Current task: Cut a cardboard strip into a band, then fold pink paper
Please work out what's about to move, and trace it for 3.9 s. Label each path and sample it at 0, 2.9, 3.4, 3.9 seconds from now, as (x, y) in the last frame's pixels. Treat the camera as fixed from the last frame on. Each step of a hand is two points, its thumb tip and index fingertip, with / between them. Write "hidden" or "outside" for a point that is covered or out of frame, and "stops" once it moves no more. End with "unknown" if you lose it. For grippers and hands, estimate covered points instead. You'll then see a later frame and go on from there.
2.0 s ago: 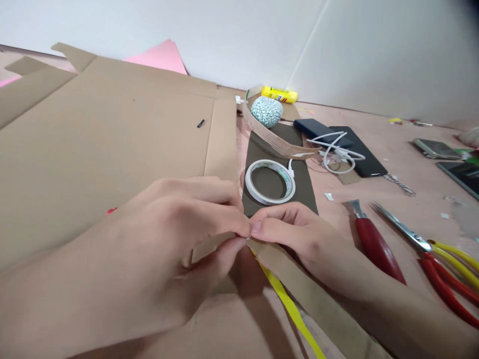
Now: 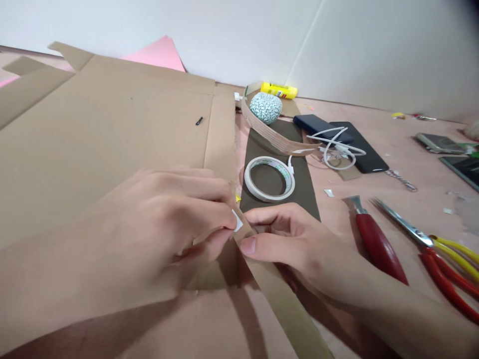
brown cardboard strip: (288, 314) (292, 311) (295, 312) (296, 305)
small white tape backing: (237, 221) (233, 228) (238, 235) (243, 229)
right hand: (228, 253)/(253, 264) (230, 249)/(221, 243) (233, 242)/(249, 273) (244, 246)/(250, 263)

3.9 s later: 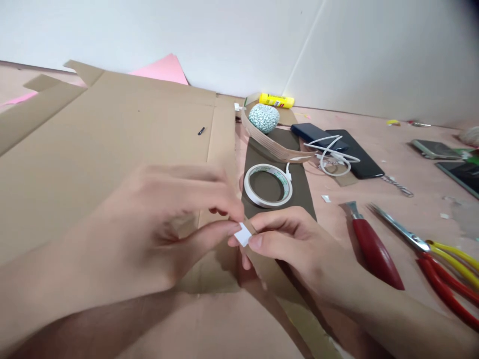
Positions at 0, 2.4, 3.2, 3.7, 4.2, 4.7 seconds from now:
right hand: (244, 250)/(249, 266) (247, 245)/(256, 271) (236, 241)/(237, 265) (230, 249)/(239, 262) (233, 239)/(236, 256) (232, 238)/(236, 255)

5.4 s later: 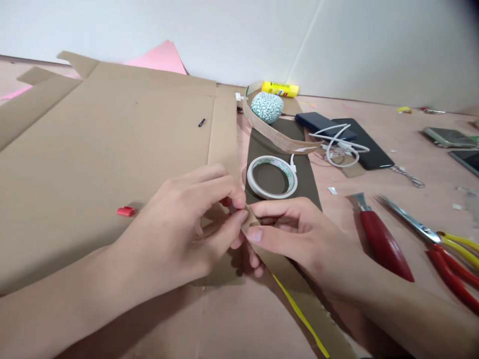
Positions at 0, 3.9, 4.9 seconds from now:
brown cardboard strip: (301, 297) (307, 300) (306, 327)
left hand: (240, 213)/(240, 225) (243, 216)/(252, 240) (260, 213)/(254, 223)
right hand: (237, 230)/(240, 249) (243, 224)/(237, 249) (226, 230)/(240, 265)

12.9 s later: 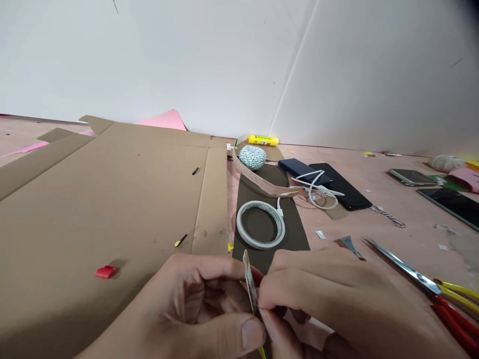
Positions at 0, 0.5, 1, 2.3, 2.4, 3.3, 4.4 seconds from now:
brown cardboard strip: (253, 297) (258, 322) (264, 357) outside outside (287, 348) outside
small white tape backing: hidden (258, 296) (321, 215) hidden hidden hidden hidden
right hand: (282, 289)/(282, 328) (285, 285)/(286, 316) (328, 212)/(332, 227) (245, 319)/(265, 341) (247, 302)/(262, 328) (362, 282)/(367, 221) (263, 263)/(256, 246)

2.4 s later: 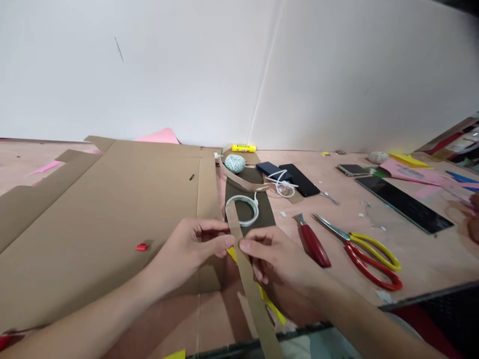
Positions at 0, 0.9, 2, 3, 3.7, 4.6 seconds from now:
brown cardboard strip: (252, 294) (252, 263) (249, 286) (246, 291) (246, 292) (243, 302)
left hand: (242, 247)/(237, 248) (211, 224)/(200, 230) (225, 227)/(237, 232) (223, 236)/(226, 249) (218, 242)/(228, 253) (217, 246)/(221, 261)
right hand: (232, 243)/(242, 261) (284, 227)/(296, 202) (243, 234)/(238, 224) (241, 241)/(232, 232) (241, 240)/(238, 239) (235, 240)/(242, 249)

